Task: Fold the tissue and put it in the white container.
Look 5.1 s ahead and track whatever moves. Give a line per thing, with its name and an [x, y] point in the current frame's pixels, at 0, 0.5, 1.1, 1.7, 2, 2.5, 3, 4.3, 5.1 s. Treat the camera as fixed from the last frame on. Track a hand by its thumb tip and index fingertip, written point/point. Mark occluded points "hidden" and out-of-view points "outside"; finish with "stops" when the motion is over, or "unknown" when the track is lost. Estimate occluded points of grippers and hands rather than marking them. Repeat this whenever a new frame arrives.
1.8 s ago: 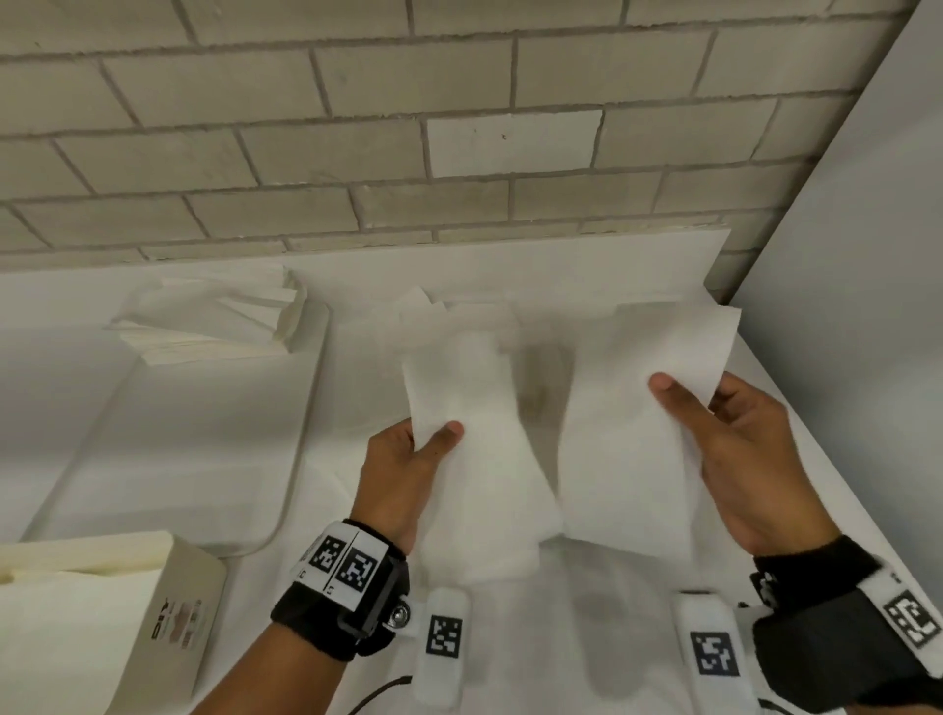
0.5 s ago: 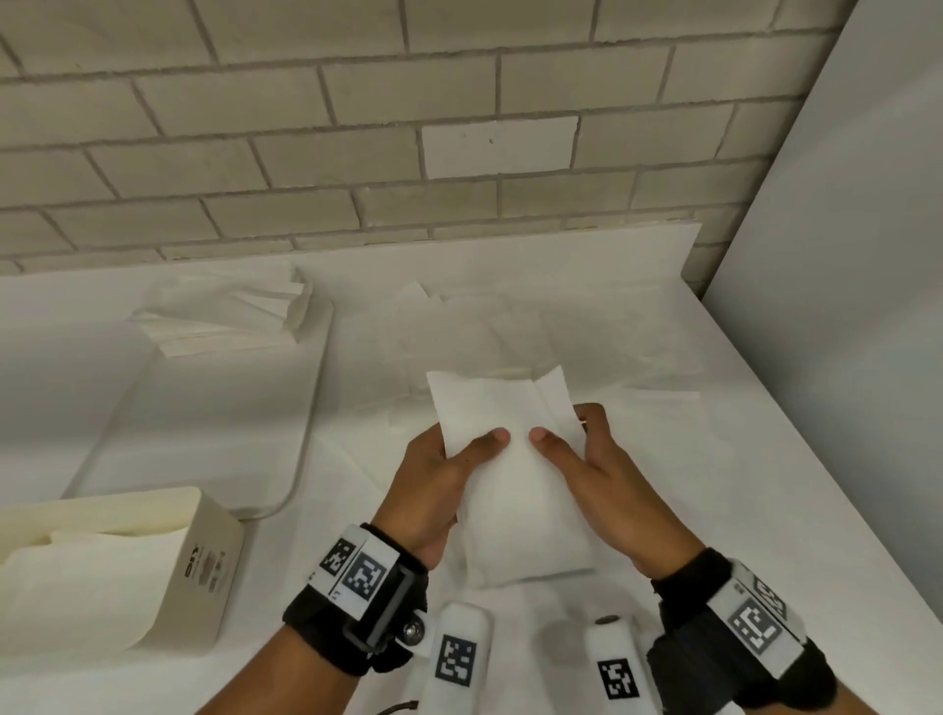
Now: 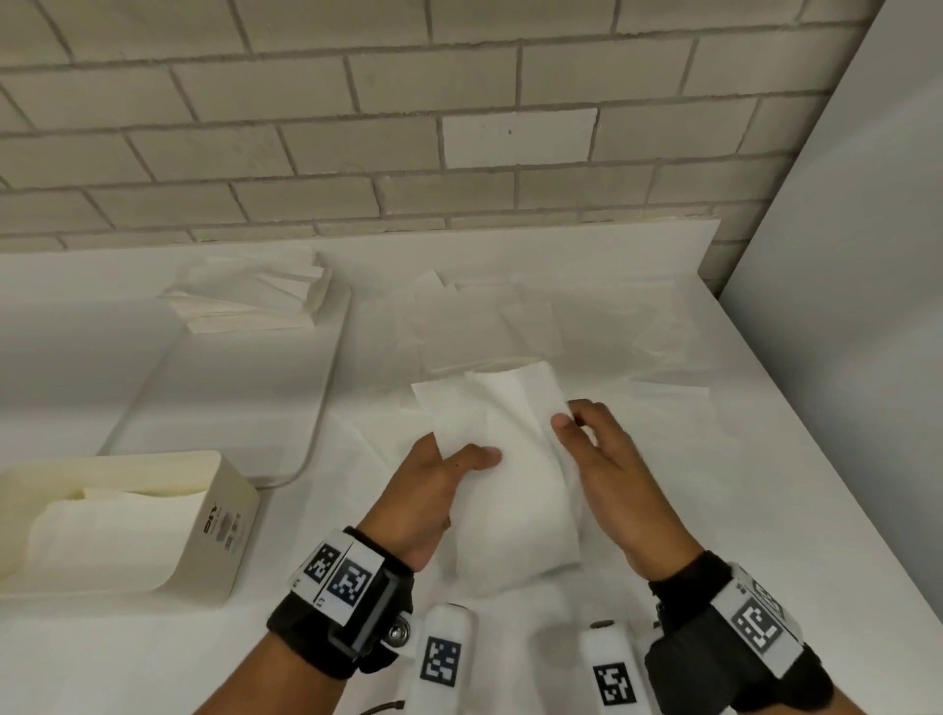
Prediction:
white tissue bunch: [508, 475] [479, 445] [501, 473] [555, 448] [543, 516] [535, 417] [532, 459] [330, 486] [75, 544]
left hand: [496, 453]/[508, 436] [478, 434]/[473, 421] [497, 444]/[504, 419] [533, 437]/[528, 399] [536, 467]/[527, 456] [528, 425]/[503, 397] [524, 468]/[520, 437] [227, 466]/[206, 424] [26, 562]/[64, 512]
right hand: [558, 412]/[539, 410] [657, 329]/[639, 352] [539, 395]/[555, 389] [569, 432]/[575, 385] [551, 476]/[551, 443] [552, 417]/[550, 376] [540, 474]/[545, 427] [440, 461]/[439, 444] [189, 514]/[178, 499]

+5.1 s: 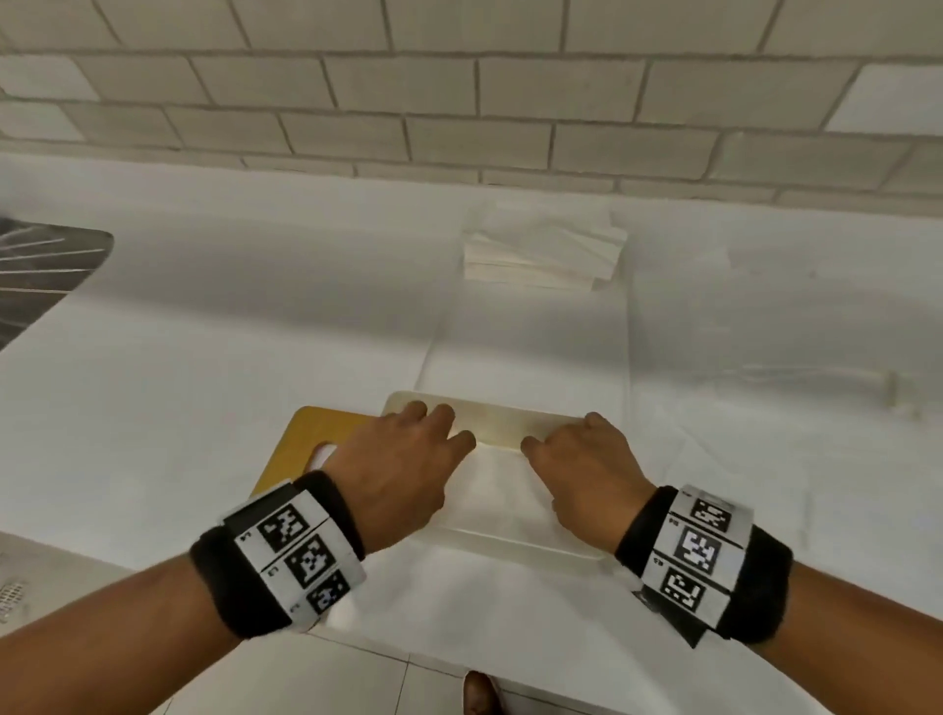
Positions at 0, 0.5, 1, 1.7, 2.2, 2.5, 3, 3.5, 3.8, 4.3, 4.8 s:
white tissue bunch: [498, 489] [553, 483] stops
white tissue bunch: hidden hidden [815, 432] [941, 415] [891, 473] outside outside outside [936, 365] outside outside
left hand: [434, 491]/[452, 449] [627, 399]/[642, 393] [810, 417]/[845, 384] [862, 341]/[853, 340] [769, 402]/[752, 344] [884, 311]/[830, 272] outside outside/[922, 357] [915, 386]/[918, 376] outside/[916, 403] outside
right hand: [569, 478]/[541, 457] [788, 487]/[752, 434] [854, 413]/[846, 418] outside outside outside outside outside [866, 453]/[855, 405] outside [862, 421]/[847, 404]

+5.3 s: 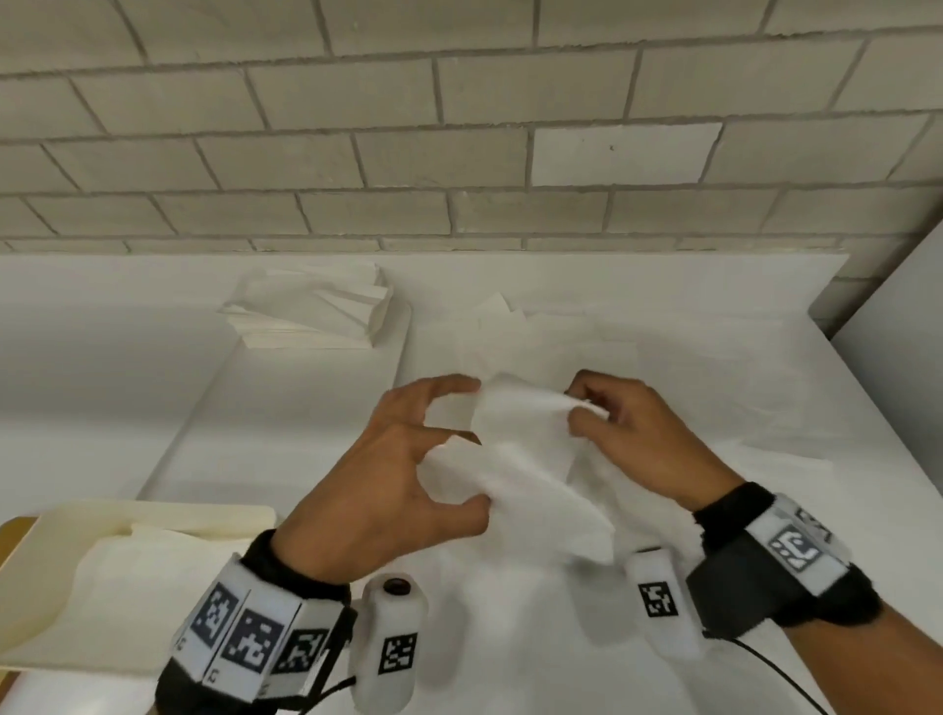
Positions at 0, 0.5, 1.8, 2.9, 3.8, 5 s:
white tissue bunch: [523, 472] [562, 504] [610, 572] [629, 567] [20, 614] [109, 644]
left hand: [498, 507]/[514, 449] [561, 470]/[513, 414] [553, 494]/[566, 467] [589, 555]/[609, 533] [29, 603]/[20, 502] [388, 606]/[419, 615]
right hand: [563, 416]/[570, 429] [601, 449]/[564, 426] [596, 591]/[612, 521] [607, 592]/[617, 535] [210, 555]/[158, 528] [503, 482]/[496, 474]

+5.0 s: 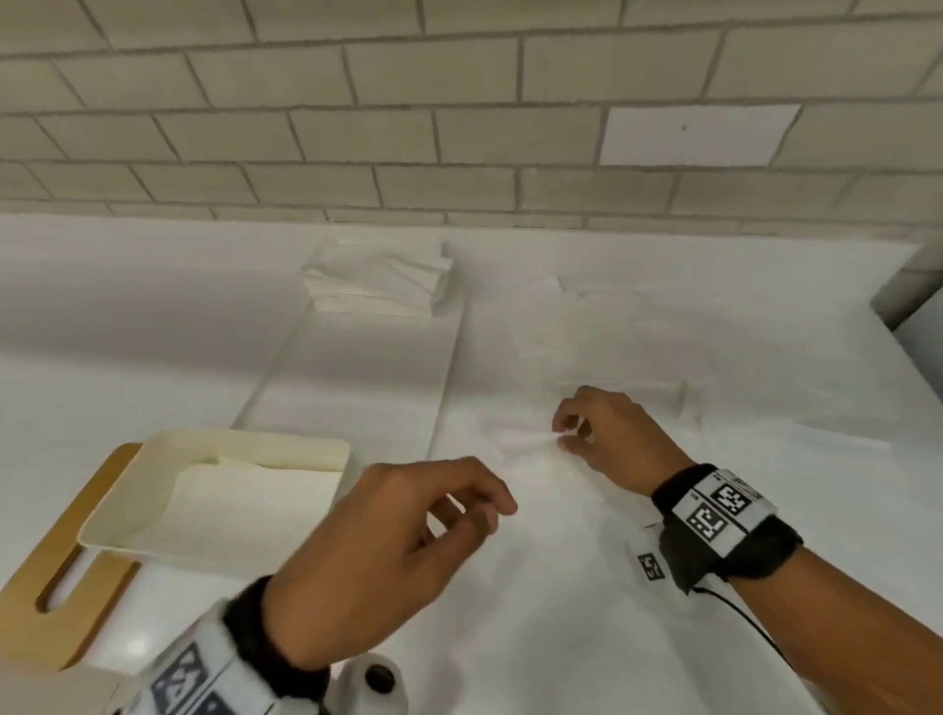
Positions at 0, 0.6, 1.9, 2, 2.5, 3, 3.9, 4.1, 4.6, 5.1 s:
white tissue bunch: [538, 450] [674, 433] [314, 341] [333, 350] [588, 473] [643, 445] [672, 446] [665, 435] [641, 418] [639, 415]
left hand: [492, 510]/[519, 518] [644, 375]/[633, 356] [283, 310]/[284, 275] [304, 320]/[309, 287] [574, 480]/[601, 464] [609, 375]/[611, 360] [604, 364]/[606, 341] [587, 344]/[583, 316] [620, 391]/[620, 389] [636, 387]/[622, 373]
right hand: [563, 440]/[556, 433] [692, 405]/[673, 360] [515, 522]/[476, 502] [537, 515]/[495, 503] [665, 443]/[653, 408] [693, 475]/[672, 427] [731, 460]/[720, 451] [740, 458]/[743, 464] [710, 418]/[714, 401] [698, 422]/[726, 392]

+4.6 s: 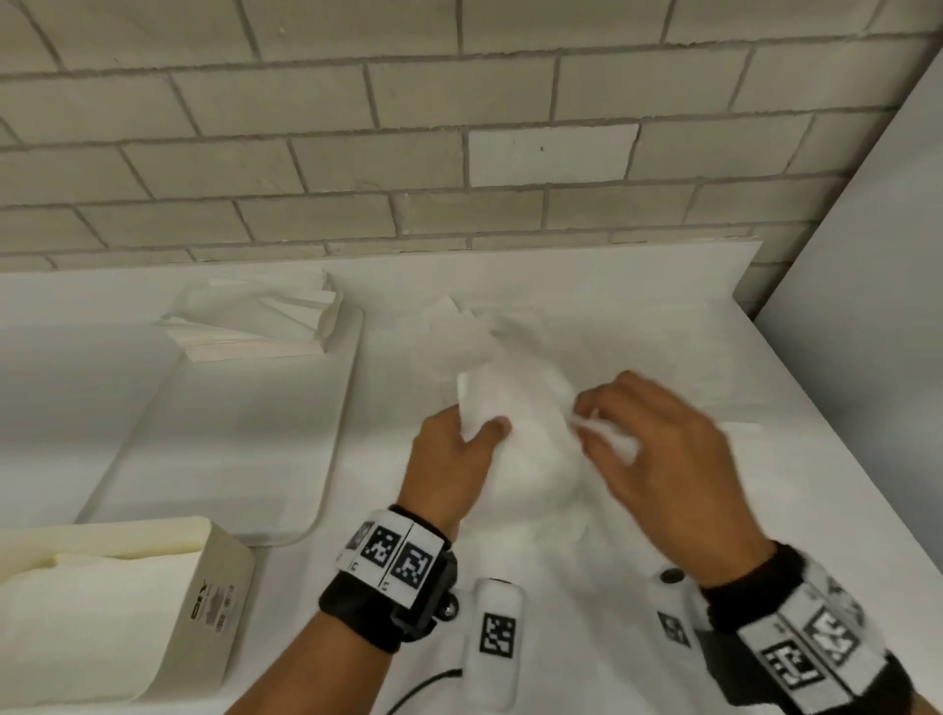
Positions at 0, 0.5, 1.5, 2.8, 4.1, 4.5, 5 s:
white tissue bunch: [519, 442] [511, 443] [505, 470] [475, 469] [69, 619] [96, 625] [148, 596]
left hand: [500, 415]/[502, 412] [505, 413]/[497, 398] [481, 469]/[495, 452] [460, 475]/[468, 457] outside [36, 634]/[49, 638] [243, 448]/[269, 435]
right hand: [576, 436]/[575, 420] [560, 444]/[585, 409] [537, 465]/[518, 417] [486, 497]/[475, 448] [166, 582]/[149, 577] [165, 598]/[122, 560] [563, 499]/[537, 458]

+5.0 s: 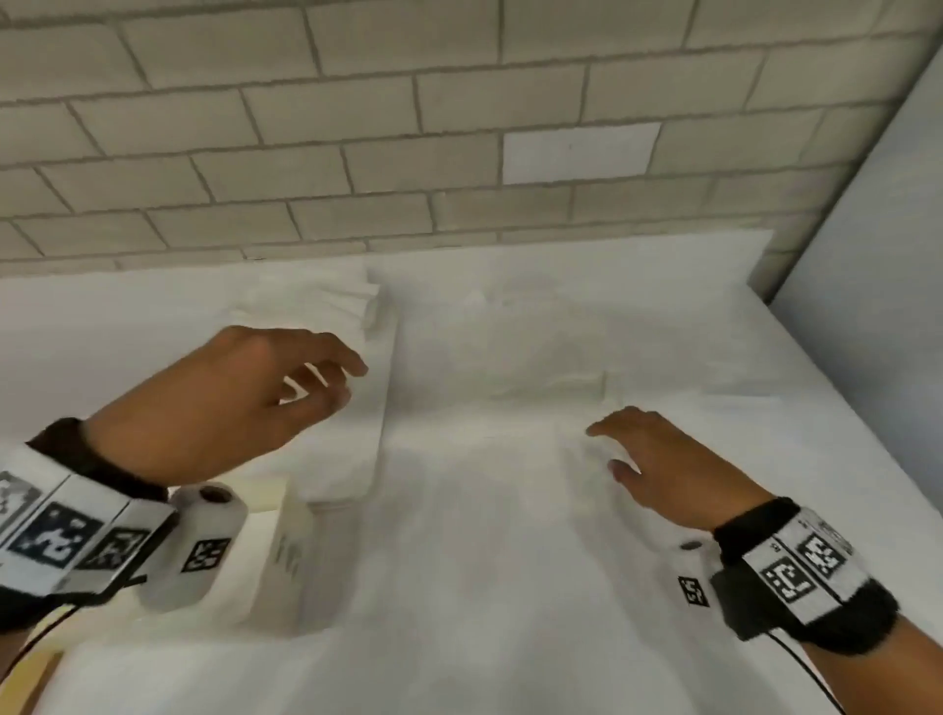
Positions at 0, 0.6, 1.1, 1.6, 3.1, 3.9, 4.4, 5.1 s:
white tissue bunch: hidden [753, 485] [594, 392] [675, 453] [514, 420] [615, 462] [603, 529] [598, 466]
left hand: [355, 395]/[373, 386] [730, 469]/[743, 412] [605, 363]/[587, 360] [680, 443]/[677, 442] [497, 390]/[505, 383] [605, 426]/[610, 412] [583, 478]/[586, 462] [597, 475]/[589, 450]
right hand: [608, 458]/[581, 424] [787, 442]/[749, 425] [701, 569]/[673, 515] [765, 413]/[749, 430] [699, 505]/[682, 488] [650, 402]/[644, 424] [606, 455]/[601, 436] [608, 493]/[600, 444]

